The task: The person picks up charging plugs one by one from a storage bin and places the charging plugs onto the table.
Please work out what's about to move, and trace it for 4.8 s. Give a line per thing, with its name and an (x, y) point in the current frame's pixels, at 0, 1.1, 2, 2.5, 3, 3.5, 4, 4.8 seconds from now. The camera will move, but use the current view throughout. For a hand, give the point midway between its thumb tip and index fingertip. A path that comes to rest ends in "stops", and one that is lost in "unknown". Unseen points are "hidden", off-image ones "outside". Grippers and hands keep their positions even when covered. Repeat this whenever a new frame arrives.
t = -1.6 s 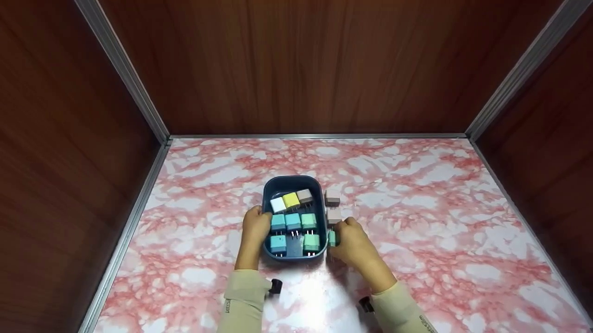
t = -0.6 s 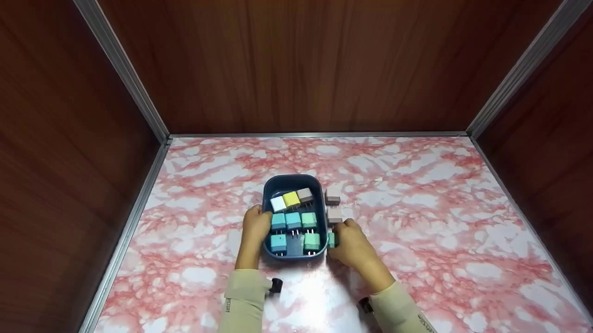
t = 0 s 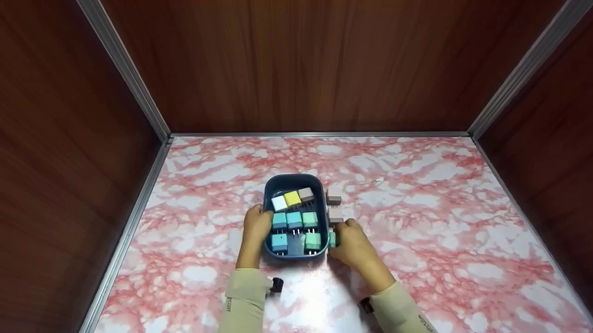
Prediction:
right hand: (338, 238) (339, 239) (338, 236) (339, 230) (339, 221) (332, 215) (319, 211) (305, 213)

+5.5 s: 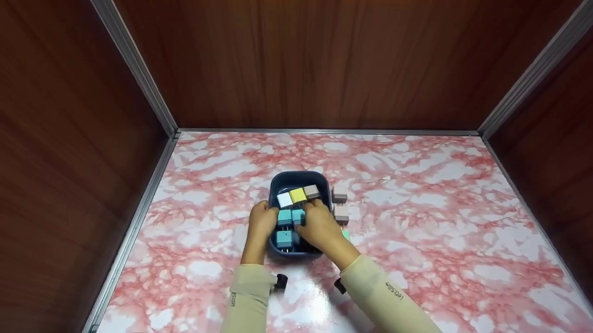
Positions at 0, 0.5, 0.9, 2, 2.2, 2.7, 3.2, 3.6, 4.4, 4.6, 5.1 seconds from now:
teal blue charging plug: (298, 216) (298, 216) (296, 217) (296, 216) (296, 216) (296, 216) (296, 215) (295, 213) (303, 209) (306, 205) (313, 200)
right hand: (305, 215) (303, 215) (304, 215) (304, 215) (302, 215) (303, 216) (302, 215) (302, 214) (308, 206) (310, 204) (318, 198)

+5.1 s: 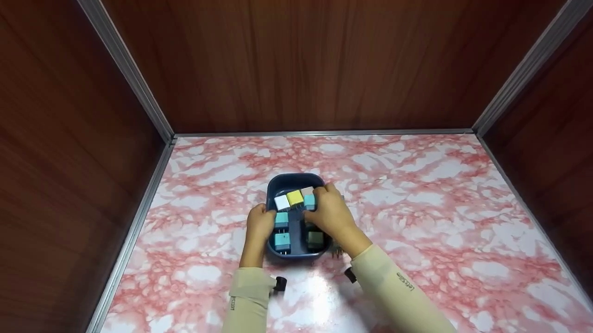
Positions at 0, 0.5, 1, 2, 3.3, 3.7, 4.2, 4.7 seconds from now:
teal blue charging plug: (309, 202) (318, 196) (330, 192) (349, 185) (352, 188) stops
right hand: (314, 199) (323, 194) (336, 191) (354, 186) (358, 188) stops

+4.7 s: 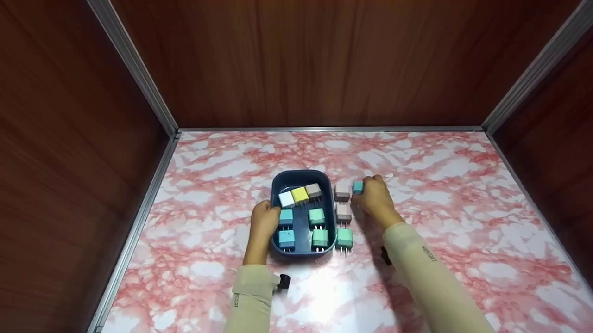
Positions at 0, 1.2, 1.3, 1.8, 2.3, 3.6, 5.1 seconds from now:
right hand: (364, 189) (345, 176) (341, 177) (321, 193) (317, 203) (314, 213) (318, 208)

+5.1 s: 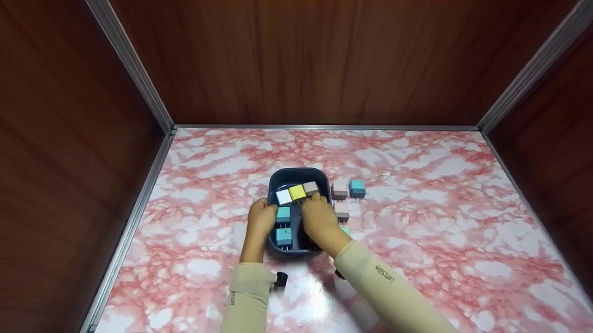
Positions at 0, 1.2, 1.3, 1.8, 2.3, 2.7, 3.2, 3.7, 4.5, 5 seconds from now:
green charging plug: hidden (303, 211) (303, 211) (304, 208) (312, 203) (325, 198) (341, 198) (353, 198) (357, 200) (356, 202)
right hand: (315, 206) (310, 210) (309, 210) (308, 207) (316, 203) (329, 199) (344, 198) (355, 198) (360, 203) (360, 204)

